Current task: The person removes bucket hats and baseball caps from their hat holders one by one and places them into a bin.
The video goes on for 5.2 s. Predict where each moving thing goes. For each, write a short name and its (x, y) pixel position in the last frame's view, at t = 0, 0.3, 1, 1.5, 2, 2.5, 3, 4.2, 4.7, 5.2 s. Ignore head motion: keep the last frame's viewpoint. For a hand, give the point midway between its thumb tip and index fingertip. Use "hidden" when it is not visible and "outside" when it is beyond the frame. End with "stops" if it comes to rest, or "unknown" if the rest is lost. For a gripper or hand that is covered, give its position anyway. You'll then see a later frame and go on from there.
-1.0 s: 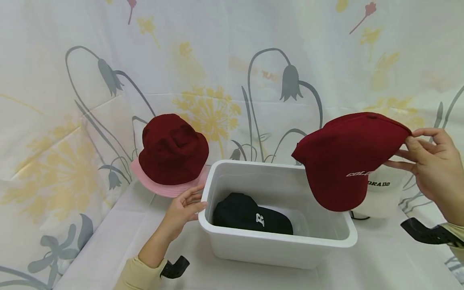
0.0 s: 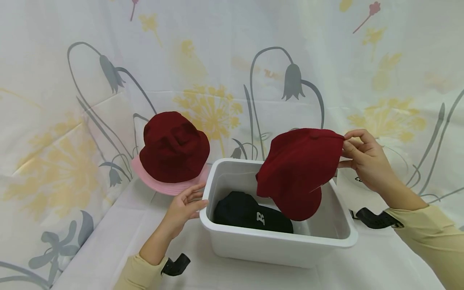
dark red baseball cap: (299, 169) (291, 178) (278, 193) (265, 200) (258, 203) (257, 208) (253, 211) (255, 219) (256, 216) (256, 214)
right hand: (345, 142) (329, 146) (296, 159) (275, 167) (263, 171) (266, 191) (254, 201) (240, 218) (245, 202) (254, 194)

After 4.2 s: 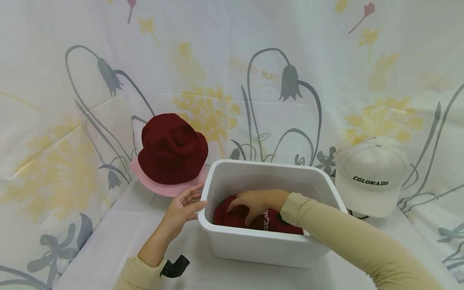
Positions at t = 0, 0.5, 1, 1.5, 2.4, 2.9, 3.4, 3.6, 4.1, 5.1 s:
right hand: (238, 219) (243, 202) (252, 194) (268, 199) (315, 214) (338, 210) (352, 207) (356, 203) (363, 196) (381, 182)

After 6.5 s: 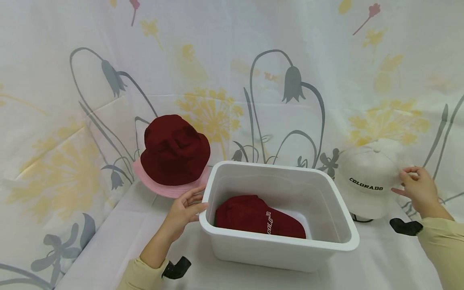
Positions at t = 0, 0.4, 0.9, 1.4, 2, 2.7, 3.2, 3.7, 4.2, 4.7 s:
white baseball cap: (370, 179) (373, 178) (381, 174) (386, 168) (369, 164) (376, 151) (362, 148) (328, 155) (292, 169) (271, 187)
right hand: (397, 172) (408, 171) (422, 160) (424, 150) (407, 142) (426, 125) (411, 121) (377, 127) (336, 139) (303, 153)

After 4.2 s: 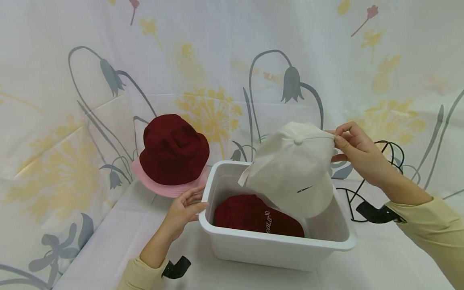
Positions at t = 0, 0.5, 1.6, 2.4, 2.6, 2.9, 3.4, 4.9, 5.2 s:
white baseball cap: (291, 168) (271, 187) (253, 210) (252, 211) (250, 212) (250, 216) (250, 220) (256, 211) (256, 211)
right hand: (335, 139) (301, 153) (261, 182) (259, 205) (252, 208) (241, 209) (236, 216) (264, 186) (278, 180)

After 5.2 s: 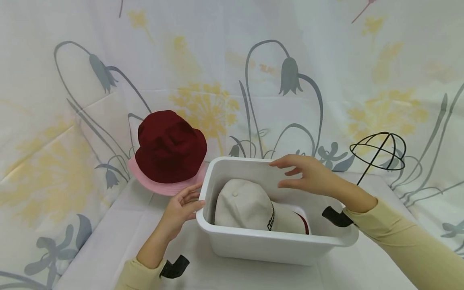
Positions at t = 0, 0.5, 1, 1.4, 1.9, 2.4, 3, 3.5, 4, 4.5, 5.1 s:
left hand: (205, 193) (206, 193) (206, 194) (205, 194) (206, 193) (206, 193) (192, 183) (168, 163) (155, 150) (153, 148) (147, 142)
right hand: (276, 177) (308, 183) (331, 194) (341, 196) (343, 200) stops

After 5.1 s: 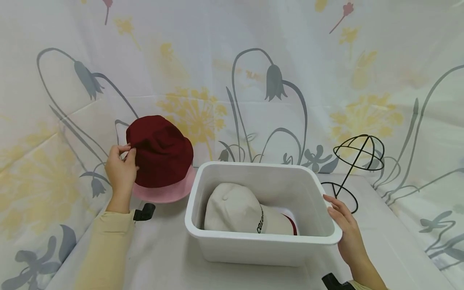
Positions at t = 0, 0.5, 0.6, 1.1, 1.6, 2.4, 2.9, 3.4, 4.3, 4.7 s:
dark red bucket hat: (159, 151) (157, 138) (157, 134) (163, 127) (178, 131) (222, 148) (248, 164) (264, 180) (285, 198) (289, 198)
left hand: (134, 148) (134, 130) (133, 126) (137, 117) (150, 115) (196, 125) (231, 142) (254, 159) (270, 188) (278, 203)

